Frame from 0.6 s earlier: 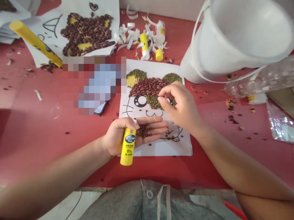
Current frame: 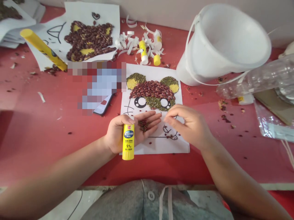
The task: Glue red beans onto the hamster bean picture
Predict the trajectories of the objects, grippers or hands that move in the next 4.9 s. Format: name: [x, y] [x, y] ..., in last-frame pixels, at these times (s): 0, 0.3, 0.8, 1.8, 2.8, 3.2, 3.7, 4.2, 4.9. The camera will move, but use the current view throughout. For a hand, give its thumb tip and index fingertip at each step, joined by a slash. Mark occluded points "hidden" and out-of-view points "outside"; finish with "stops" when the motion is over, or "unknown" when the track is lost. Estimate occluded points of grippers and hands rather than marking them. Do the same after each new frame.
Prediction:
yellow glue stick with blue label: [128, 141] [128, 142] [131, 141] [131, 140] [113, 118] [113, 117] [114, 118] [116, 119] [132, 143]
handful of red and green beans: [143, 125] [144, 127] [144, 129] [143, 128] [124, 103] [124, 104] [124, 104] [126, 106] [140, 131]
left hand: [133, 122]/[158, 112] [132, 123]/[156, 114] [135, 125]/[158, 112] [136, 124]/[156, 112] [113, 100]/[132, 85] [113, 100]/[130, 85] [113, 100]/[131, 84] [116, 102]/[133, 87] [139, 122]/[152, 118]
right hand: [166, 118]/[168, 125] [155, 126]/[152, 130] [161, 119]/[155, 116] [161, 116]/[157, 108] [168, 117]/[167, 118] [168, 116]/[165, 120] [146, 130]/[141, 126] [150, 135]/[144, 135] [169, 124]/[163, 123]

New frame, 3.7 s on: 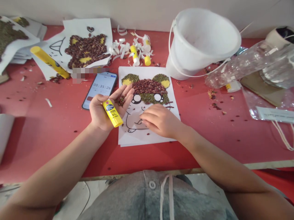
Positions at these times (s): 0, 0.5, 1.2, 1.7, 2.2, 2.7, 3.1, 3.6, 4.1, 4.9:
yellow glue stick with blue label: [113, 113] [114, 114] [129, 132] [127, 135] [133, 135] [136, 133] [138, 132] [139, 132] [138, 132] [135, 133]
handful of red and green beans: [120, 100] [122, 102] [136, 121] [140, 123] [140, 123] hidden hidden hidden hidden hidden
left hand: [110, 97]/[125, 83] [113, 98]/[127, 86] [133, 114]/[144, 109] [129, 116]/[151, 107] [139, 119]/[151, 113] [155, 134]/[148, 135] [154, 137]/[146, 139] [152, 137]/[146, 138] [151, 138]/[148, 138] [152, 133]/[142, 137]
right hand: [141, 122]/[137, 120] [145, 125]/[141, 126] [159, 112]/[154, 112] [148, 121]/[146, 124] [154, 114]/[153, 117] [147, 122]/[147, 127] [147, 126]/[147, 131] [149, 129]/[148, 133] [148, 129]/[147, 133] [168, 102]/[167, 105]

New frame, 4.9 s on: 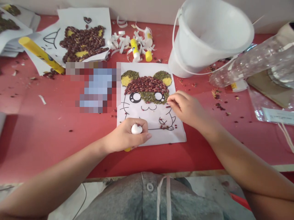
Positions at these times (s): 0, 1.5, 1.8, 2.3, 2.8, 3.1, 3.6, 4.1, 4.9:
yellow glue stick with blue label: [134, 134] [133, 133] [130, 133] [127, 135] [128, 139] [128, 139] [129, 140] [130, 139] [132, 134]
left hand: [152, 135]/[140, 139] [152, 133]/[140, 137] [147, 121]/[139, 127] [131, 113]/[152, 107] [131, 116]/[154, 109] [132, 118]/[154, 108] [136, 122]/[154, 111] [139, 124]/[149, 117] [152, 127]/[147, 131]
right hand: [170, 102]/[169, 104] [167, 102]/[166, 100] [176, 92]/[170, 96] [156, 116]/[153, 120] [145, 122]/[143, 125] [142, 121]/[141, 125] [142, 122]/[141, 127] [145, 118]/[144, 123] [145, 120]/[147, 124]

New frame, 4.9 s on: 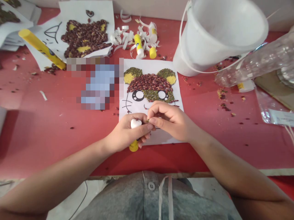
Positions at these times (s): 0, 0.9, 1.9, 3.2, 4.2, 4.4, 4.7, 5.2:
yellow glue stick with blue label: [135, 133] [138, 131] [137, 132] [137, 131] [131, 133] [129, 132] [129, 134] [131, 137]
left hand: [156, 127]/[150, 130] [153, 133]/[148, 135] [154, 135]/[149, 133] [155, 129]/[149, 133] [137, 114]/[154, 108] [132, 112]/[155, 104] [133, 112]/[155, 105] [136, 116]/[158, 108]
right hand: [149, 119]/[151, 123] [148, 122]/[147, 129] [146, 124]/[148, 131] [167, 103]/[166, 102] [174, 99]/[173, 101] [162, 112]/[159, 114] [152, 117]/[149, 120] [152, 119]/[150, 123]

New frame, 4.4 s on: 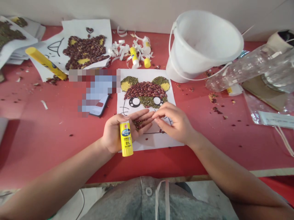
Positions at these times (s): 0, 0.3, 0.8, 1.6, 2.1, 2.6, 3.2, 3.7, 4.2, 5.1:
yellow glue stick with blue label: [126, 137] [127, 139] [128, 142] [136, 138] [136, 139] [134, 141] [133, 141] [133, 141] [133, 141] [128, 140]
left hand: [129, 119]/[150, 111] [129, 119]/[150, 111] [132, 122]/[153, 114] [153, 136]/[147, 136] [149, 142]/[147, 138] [154, 139]/[147, 138] [151, 136]/[145, 137] [151, 137]/[144, 138] [152, 136]/[144, 137] [136, 123]/[150, 115]
right hand: [157, 118]/[154, 120] [148, 122]/[146, 126] [148, 124]/[147, 128] [146, 128]/[147, 133] [147, 130]/[146, 136] [157, 119]/[156, 123] [170, 109]/[167, 111] [168, 108]/[166, 108] [166, 108]/[166, 105] [173, 101]/[171, 107]

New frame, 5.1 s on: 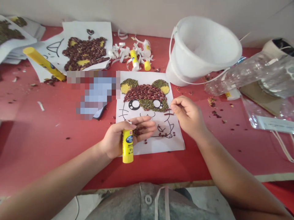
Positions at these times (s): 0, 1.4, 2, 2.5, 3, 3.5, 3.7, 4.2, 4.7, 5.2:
yellow glue stick with blue label: [128, 145] [133, 147] [137, 143] [138, 143] [138, 143] [138, 144] [137, 143] [135, 146] stops
left hand: [136, 127]/[150, 119] [145, 134]/[155, 127] [148, 146]/[147, 148] [148, 146]/[148, 148] [148, 146]/[150, 148] [148, 149]/[153, 149] [150, 148]/[153, 148] [150, 145]/[153, 147] [150, 145]/[153, 146] [150, 139]/[153, 138]
right hand: [173, 105]/[171, 110] [151, 125]/[150, 128] [148, 133]/[146, 139] [148, 134]/[148, 139] [148, 134]/[148, 141] [148, 137]/[149, 143] [150, 132]/[152, 138] [155, 109]/[153, 112] [154, 109]/[151, 110] [163, 104]/[164, 105]

